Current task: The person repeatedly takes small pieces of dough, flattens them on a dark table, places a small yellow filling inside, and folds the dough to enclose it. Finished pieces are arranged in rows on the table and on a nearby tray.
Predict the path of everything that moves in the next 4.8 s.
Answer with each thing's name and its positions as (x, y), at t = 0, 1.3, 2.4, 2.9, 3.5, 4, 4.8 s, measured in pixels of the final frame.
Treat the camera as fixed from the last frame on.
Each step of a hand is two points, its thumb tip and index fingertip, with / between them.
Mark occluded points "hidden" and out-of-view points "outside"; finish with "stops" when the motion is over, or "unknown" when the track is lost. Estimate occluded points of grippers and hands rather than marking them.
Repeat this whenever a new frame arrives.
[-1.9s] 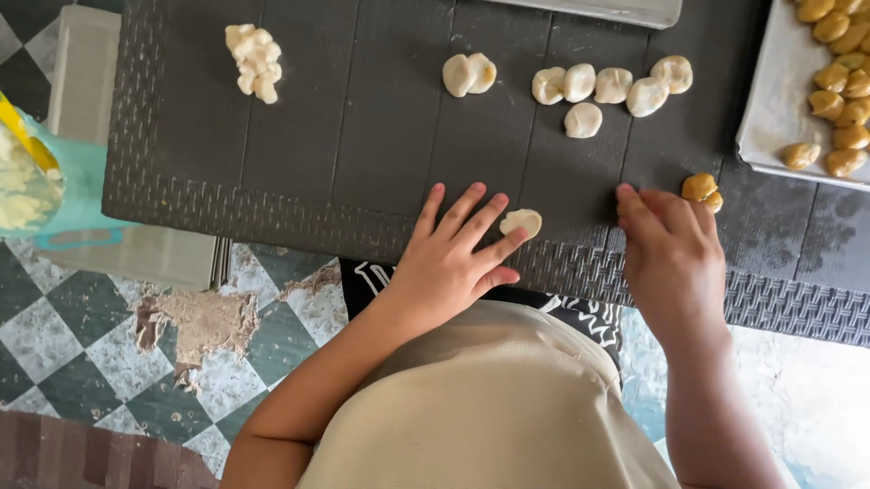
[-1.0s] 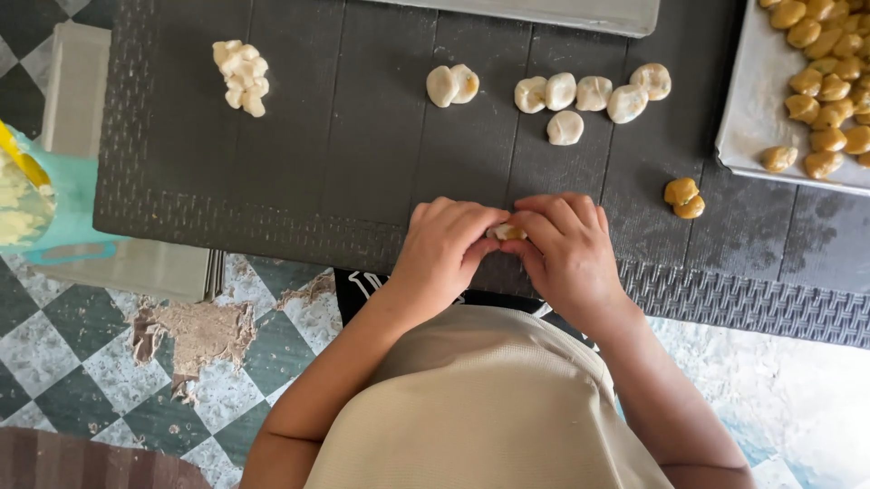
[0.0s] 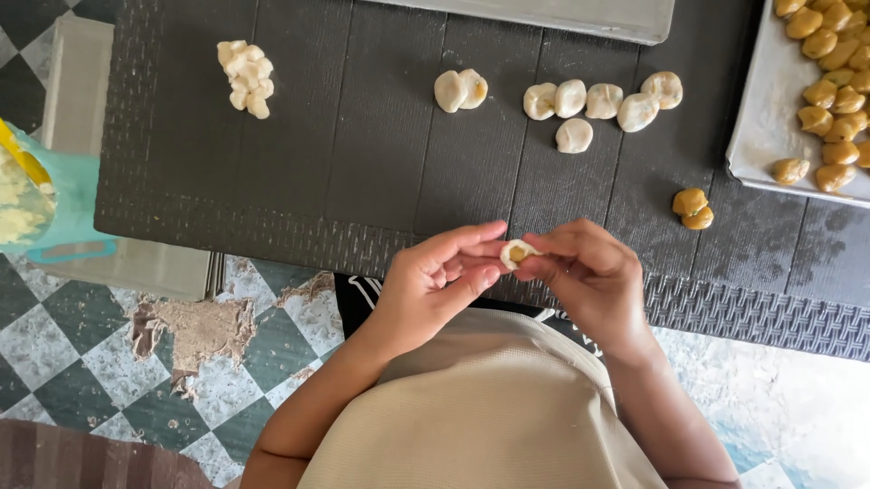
white dough piece: (517, 254) hidden (504, 249) (587, 104) stops
white dough piece: hidden hidden hidden (259, 104) (281, 147) (464, 272) (499, 217)
left hand: (501, 275)/(507, 233) (500, 233)/(519, 219) (289, 118)/(272, 91) (269, 116)/(255, 98) (277, 143)/(287, 130) (463, 288)/(449, 273) (490, 249)/(489, 243)
right hand: (520, 262)/(525, 240) (502, 241)/(508, 213) (505, 246)/(505, 247) (546, 209)/(546, 201) (559, 196)/(556, 190) (470, 278)/(462, 262) (516, 216)/(504, 202)

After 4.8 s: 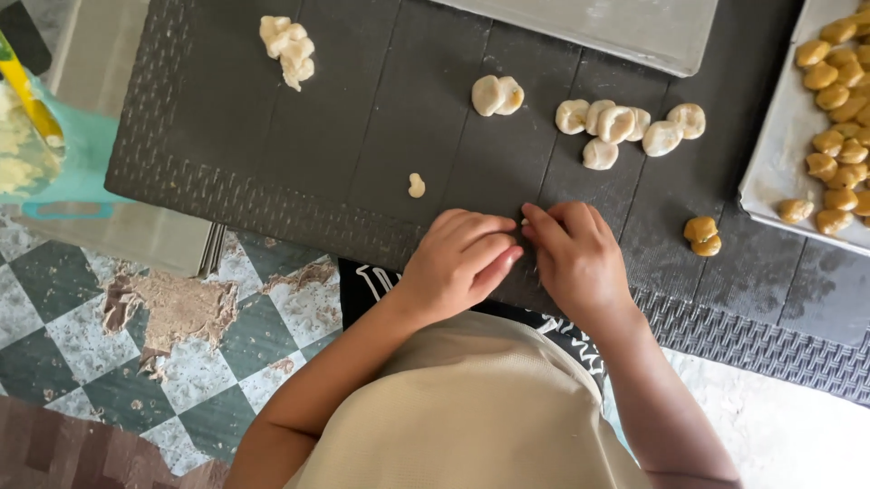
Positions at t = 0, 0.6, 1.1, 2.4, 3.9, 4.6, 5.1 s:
white dough piece: (525, 223) (515, 232) (511, 223) (512, 225) (529, 230) (505, 243) (508, 249)
yellow filling ball: (700, 228) (700, 228) (700, 228) (630, 237) hidden hidden hidden
left hand: (515, 253)/(514, 246) (520, 265)/(513, 213) (514, 270)/(513, 219) (507, 220)/(503, 219) (548, 261)/(548, 239) (505, 231)/(512, 221) (483, 231)/(506, 217)
right hand: (539, 224)/(529, 209) (514, 267)/(525, 225) (514, 257)/(524, 209) (621, 234)/(634, 218) (552, 244)/(538, 239) (509, 238)/(520, 212) (494, 249)/(494, 203)

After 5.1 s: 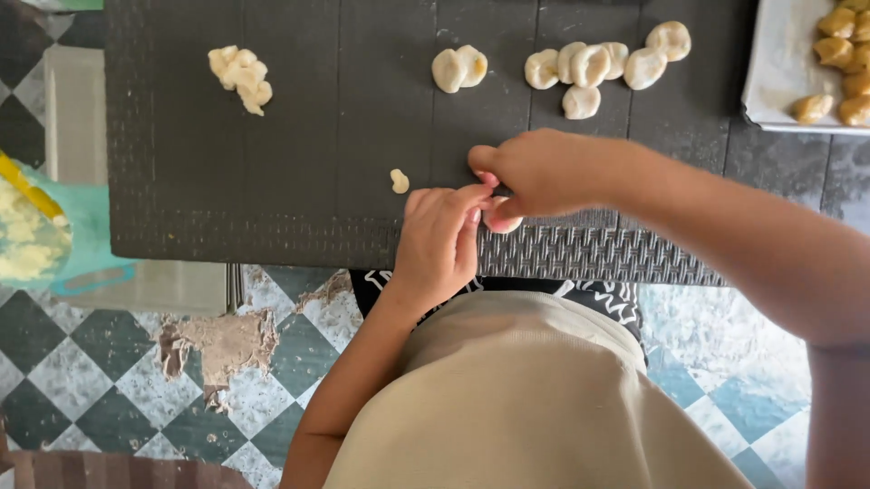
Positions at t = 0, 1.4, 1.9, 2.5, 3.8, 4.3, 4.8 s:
white dough piece: (506, 221) (480, 88) stops
white dough piece: (398, 181) hidden (517, 189) (511, 195) (518, 199) (517, 208) (517, 216)
yellow filling ball: (630, 160) (630, 160) (630, 160) (522, 191) hidden hidden hidden
left hand: (472, 210)/(492, 191) (532, 250)/(516, 177) (523, 231)/(515, 189) (510, 184)/(504, 186) (532, 220)/(525, 201) (518, 212)/(515, 203) (511, 219)/(511, 205)
right hand: (491, 224)/(481, 178) (510, 232)/(516, 194) (588, 165)/(587, 129) (521, 203)/(522, 191) (527, 206)/(522, 194) (518, 216)/(516, 199) (522, 214)/(513, 201)

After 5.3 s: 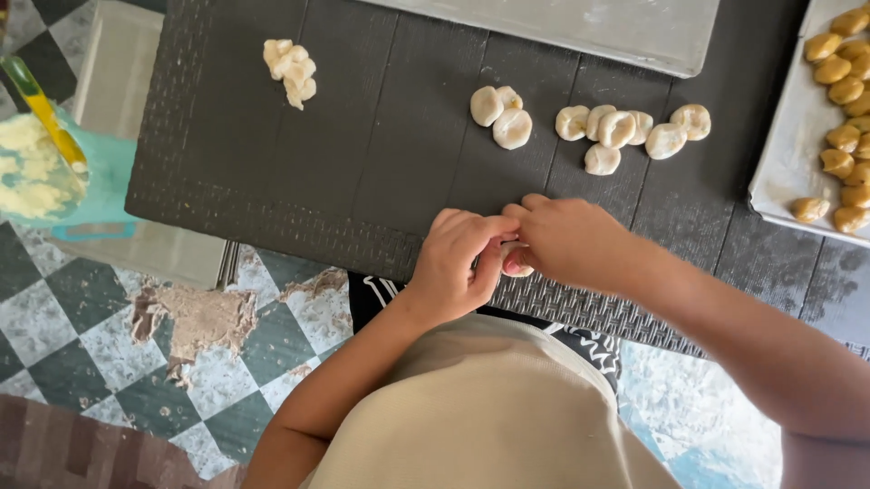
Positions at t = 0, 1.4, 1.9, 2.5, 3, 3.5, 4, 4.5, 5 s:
white dough piece: (519, 268) (516, 106) stops
white dough piece: hidden hidden (274, 83) (542, 256) (573, 247) (536, 240) stops
white dough piece: hidden hidden hidden (524, 243) (469, 210) (417, 179) stops
left hand: (494, 237)/(519, 227) (295, 67)/(284, 69) (292, 96)/(274, 70) (533, 267)/(531, 226) (439, 215)/(443, 198) (537, 305)/(540, 236) (532, 287)/(539, 242) (527, 288)/(528, 244) (284, 97)/(298, 73)
right hand: (511, 261)/(523, 232) (622, 257)/(627, 251) (625, 264)/(626, 258) (528, 269)/(550, 250) (556, 259)/(568, 241) (528, 296)/(544, 246) (796, 72)/(826, 9) (828, 28)/(851, 18) (766, 130)/(779, 149)

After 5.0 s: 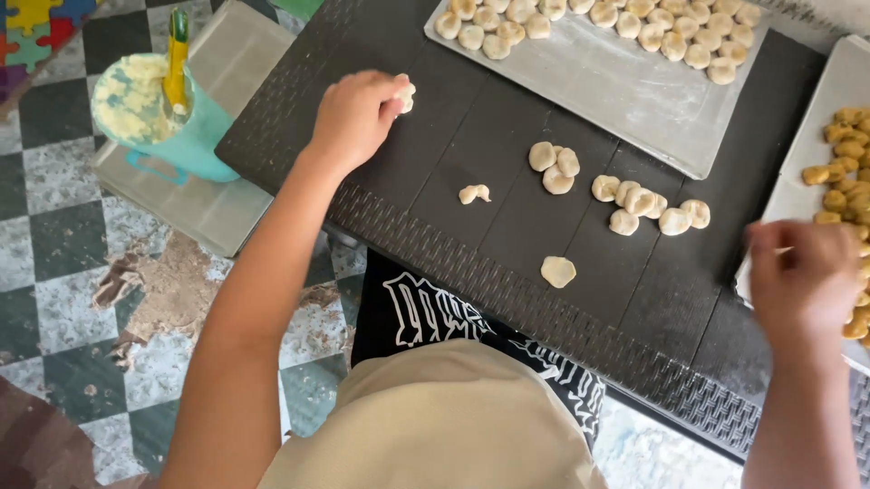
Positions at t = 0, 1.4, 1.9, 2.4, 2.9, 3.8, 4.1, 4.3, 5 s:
white dough piece: hidden (472, 206) (527, 267) (532, 269) (477, 233) (493, 204) stops
white dough piece: hidden hidden hidden hidden hidden (582, 273) (624, 293) (774, 307) (538, 200)
white dough piece: hidden hidden hidden hidden hidden (555, 271) (492, 214) (435, 162) (439, 144)
left hand: (392, 99)/(408, 86) (484, 214)/(482, 198) (533, 276)/(542, 241) (532, 264)/(535, 258) (482, 232)/(480, 207) (540, 280)/(554, 237) (531, 288)/(547, 276) (436, 171)/(447, 150) (486, 210)/(495, 204)
right hand: (758, 227)/(766, 244) (634, 306)/(638, 297) (548, 262)/(550, 244) (552, 266)/(553, 248) (525, 252)/(539, 224) (619, 266)/(622, 254) (663, 276)/(668, 264) (754, 297)/(810, 309) (598, 304)/(606, 297)

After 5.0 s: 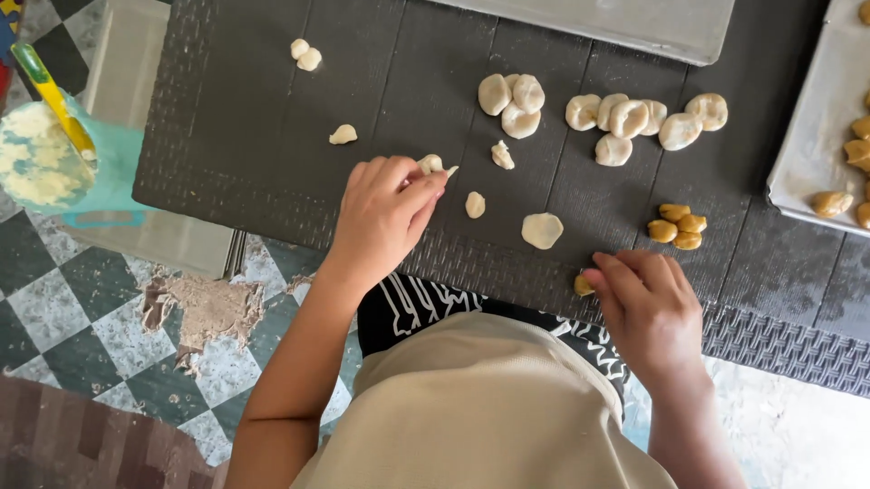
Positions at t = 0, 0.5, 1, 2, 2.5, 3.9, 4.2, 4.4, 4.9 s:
white dough piece: (428, 166) (426, 173) (424, 172) (390, 197) stops
yellow filling ball: (585, 284) (641, 253) hidden hidden hidden hidden hidden hidden hidden
white dough piece: (309, 58) (309, 58) (309, 58) (314, 59) (318, 59) (428, 101) stops
left hand: (437, 192)/(445, 183) (438, 216)/(444, 214) (441, 178)/(431, 155) (319, 46)/(299, 52) (310, 84)/(327, 51) unknown
right hand: (590, 271)/(599, 259) (615, 262)/(650, 257) (619, 264)/(617, 258) (617, 265)/(615, 259) (609, 267)/(607, 261) (609, 257)/(611, 256) (607, 259)/(610, 256) (613, 252)/(614, 246) (603, 258)/(609, 247)

